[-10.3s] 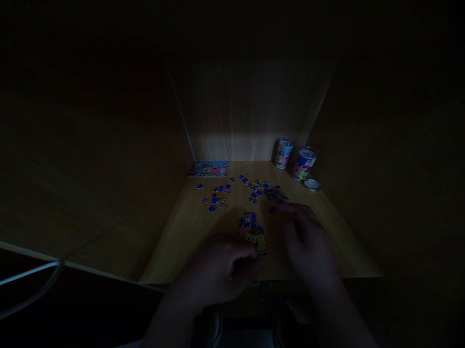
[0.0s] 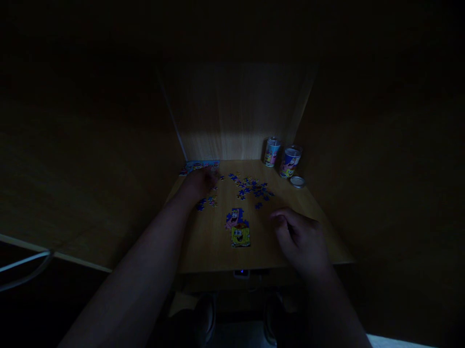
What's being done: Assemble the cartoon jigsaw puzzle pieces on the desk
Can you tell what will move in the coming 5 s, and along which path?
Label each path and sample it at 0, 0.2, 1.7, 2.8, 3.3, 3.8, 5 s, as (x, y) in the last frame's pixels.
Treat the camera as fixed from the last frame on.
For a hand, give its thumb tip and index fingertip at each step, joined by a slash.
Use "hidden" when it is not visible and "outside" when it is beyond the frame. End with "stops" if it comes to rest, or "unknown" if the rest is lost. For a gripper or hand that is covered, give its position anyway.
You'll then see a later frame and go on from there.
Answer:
left hand: (216, 181)/(215, 183) (219, 175)/(217, 175) (229, 211)/(232, 209) (231, 213)/(227, 210) (232, 195)/(224, 195) (212, 228)/(207, 238) (233, 236)/(237, 222)
right hand: (278, 220)/(269, 221) (277, 221)/(268, 222) (257, 239)/(253, 246) (256, 239)/(250, 244) (265, 222)/(261, 227) (270, 215)/(266, 221) (261, 221)/(258, 225)

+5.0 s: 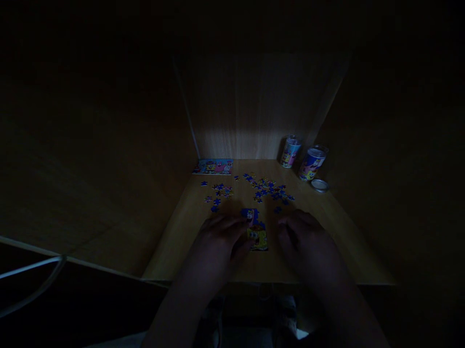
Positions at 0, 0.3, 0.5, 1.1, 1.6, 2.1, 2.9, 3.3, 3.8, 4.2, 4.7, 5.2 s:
left hand: (251, 242)/(255, 227) (250, 240)/(255, 225) (249, 240)/(254, 226) (248, 240)/(254, 225) (245, 239)/(253, 226) (244, 238)/(252, 225) (246, 237)/(252, 226) (241, 234)/(252, 223) (226, 239)/(251, 224) (220, 236)/(237, 213) (224, 242)/(251, 221) (230, 245)/(260, 231)
right hand: (282, 227)/(278, 230) (280, 227)/(273, 229) (279, 228)/(273, 229) (276, 230)/(268, 212) (275, 226)/(262, 199) (272, 228)/(258, 201) (301, 218)/(292, 196) (295, 215)/(289, 202) (297, 215)/(293, 214) (295, 218)/(290, 214) stops

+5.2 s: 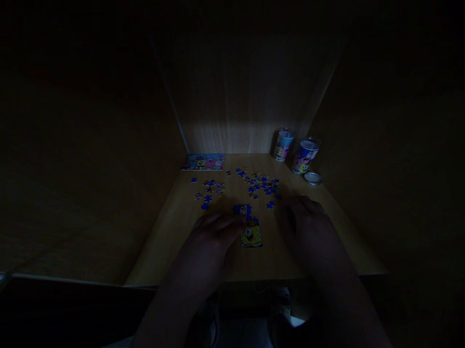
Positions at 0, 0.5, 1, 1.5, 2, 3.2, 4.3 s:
left hand: (222, 244)/(253, 228) (234, 238)/(256, 232) (233, 241)/(255, 232) (233, 242)/(254, 232) (234, 242)/(256, 231) (233, 236)/(249, 224) (233, 234)/(248, 223)
right hand: (285, 212)/(281, 208) (285, 212)/(281, 209) (276, 215)/(267, 210) (276, 213)/(276, 199) (269, 222)/(265, 200) (275, 215)/(270, 214) (275, 215)/(270, 215)

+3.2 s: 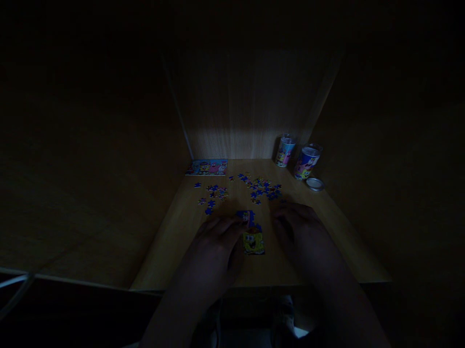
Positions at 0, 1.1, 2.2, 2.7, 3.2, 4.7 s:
blue jigsaw piece: (198, 185) (198, 185) hidden hidden (258, 213) (255, 226)
left hand: (237, 241)/(253, 229) (236, 239)/(251, 228) (203, 188)/(202, 187) (224, 183)/(220, 184) (258, 218)/(251, 212) (255, 241)/(254, 229)
right hand: (278, 220)/(273, 219) (278, 221)/(273, 220) (277, 220)/(274, 221) (278, 220)/(274, 221) (277, 219)/(272, 219) (265, 225)/(258, 227)

